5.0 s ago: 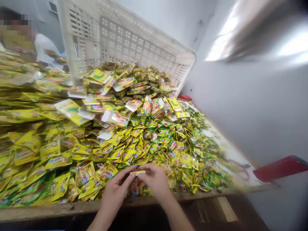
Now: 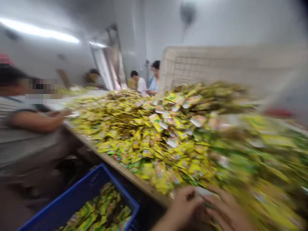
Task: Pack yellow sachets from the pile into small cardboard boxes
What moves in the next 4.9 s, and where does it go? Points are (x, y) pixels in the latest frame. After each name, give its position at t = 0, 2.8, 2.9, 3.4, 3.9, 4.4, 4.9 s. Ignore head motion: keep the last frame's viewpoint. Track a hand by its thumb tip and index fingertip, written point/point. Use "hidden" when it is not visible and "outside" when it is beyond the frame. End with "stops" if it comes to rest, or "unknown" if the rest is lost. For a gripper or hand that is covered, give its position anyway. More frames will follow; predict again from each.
small yellow cardboard box: hidden (183, 131) (183, 131) (183, 131) (183, 131) (188, 141) (221, 200)
bunch of yellow sachets: hidden (226, 182) (226, 185) (217, 195) (215, 199) (219, 201) (252, 191)
right hand: (208, 207)/(202, 199) (228, 179)/(232, 183) (229, 182)/(233, 186) (222, 196)/(225, 201) (217, 199)/(218, 197) (222, 200)/(218, 194) (250, 187)/(247, 182)

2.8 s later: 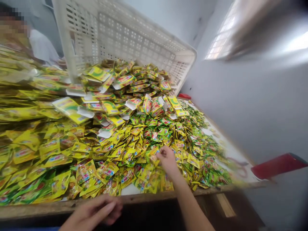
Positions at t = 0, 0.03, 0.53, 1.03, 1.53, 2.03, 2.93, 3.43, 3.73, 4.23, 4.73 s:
small yellow cardboard box: (116, 120) (116, 120) (116, 120) (116, 120) (120, 131) (151, 173) (134, 175) (132, 184) (135, 181) (131, 179) (131, 179)
bunch of yellow sachets: (155, 156) (155, 158) (148, 171) (146, 175) (149, 176) (167, 156) (140, 163) hidden hidden hidden hidden
right hand: (157, 153)/(159, 155) (157, 155)/(159, 157) (152, 169)/(153, 172) (147, 174)/(149, 171) (150, 174)/(149, 169) (166, 154)/(166, 151) (136, 176)/(135, 178) (136, 180)/(137, 179) (142, 175)/(137, 173) (135, 174)/(131, 173) (131, 169)/(132, 168)

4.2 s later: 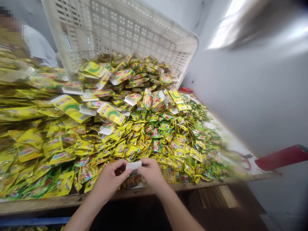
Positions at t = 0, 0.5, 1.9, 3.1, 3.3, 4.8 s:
left hand: (133, 168)/(132, 168) (130, 169)/(130, 162) (129, 175)/(130, 167) stops
right hand: (137, 170)/(133, 169) (133, 166)/(133, 164) (136, 173)/(133, 167) (134, 172)/(133, 171) (135, 171)/(134, 171) (152, 152)/(153, 151)

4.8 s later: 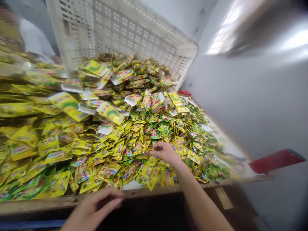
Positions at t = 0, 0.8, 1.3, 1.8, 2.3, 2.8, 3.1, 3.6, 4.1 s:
small yellow cardboard box: (111, 114) (111, 114) (111, 114) (132, 144) (143, 166) (140, 170) (136, 173) (135, 174) (132, 177)
bunch of yellow sachets: hidden (159, 144) (145, 156) (159, 163) (151, 160) (146, 169) (142, 171) (137, 172) (133, 172)
right hand: (151, 153)/(152, 152) (154, 146)/(153, 142) (155, 157)/(151, 157) (163, 159)/(163, 155) (154, 164)/(151, 156) (148, 174)/(143, 173) (143, 171)/(139, 170) (141, 177)/(138, 173) (140, 175)/(136, 174)

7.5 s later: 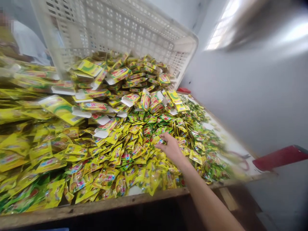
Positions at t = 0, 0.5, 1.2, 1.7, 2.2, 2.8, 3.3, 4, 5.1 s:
small yellow cardboard box: (107, 128) (118, 143) (139, 173) (143, 176) (137, 178) (133, 183) (134, 186) (134, 185) (139, 180)
bunch of yellow sachets: (159, 141) (154, 144) (162, 155) (153, 159) (140, 174) (135, 178) hidden hidden hidden
right hand: (158, 146)/(160, 139) (154, 148)/(156, 140) (157, 158)/(156, 153) (154, 164)/(153, 159) (145, 179)/(141, 176) (139, 178)/(136, 176) (130, 198)/(133, 189) (138, 174)/(136, 172) (156, 133)/(160, 131)

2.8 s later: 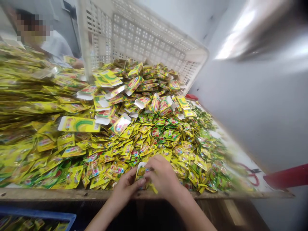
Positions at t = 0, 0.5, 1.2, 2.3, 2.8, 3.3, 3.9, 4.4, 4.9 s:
small yellow cardboard box: (121, 124) (121, 124) (121, 124) (121, 124) (121, 124) (121, 124) (145, 149) (143, 175) (146, 174)
bunch of yellow and green sachets: hidden hidden hidden (166, 134) (165, 155) (159, 169) (175, 148) (150, 165) hidden
left hand: (146, 179)/(148, 166) (146, 179)/(147, 169) (139, 169)/(141, 164) (143, 181)/(147, 166) unknown
right hand: (146, 173)/(144, 170) (138, 189)/(140, 182) (145, 168)/(144, 166) (164, 133)/(167, 132) (164, 154)/(164, 151) (164, 168)/(160, 170) (172, 150)/(171, 147) (152, 168)/(150, 167) (146, 173)/(145, 175)

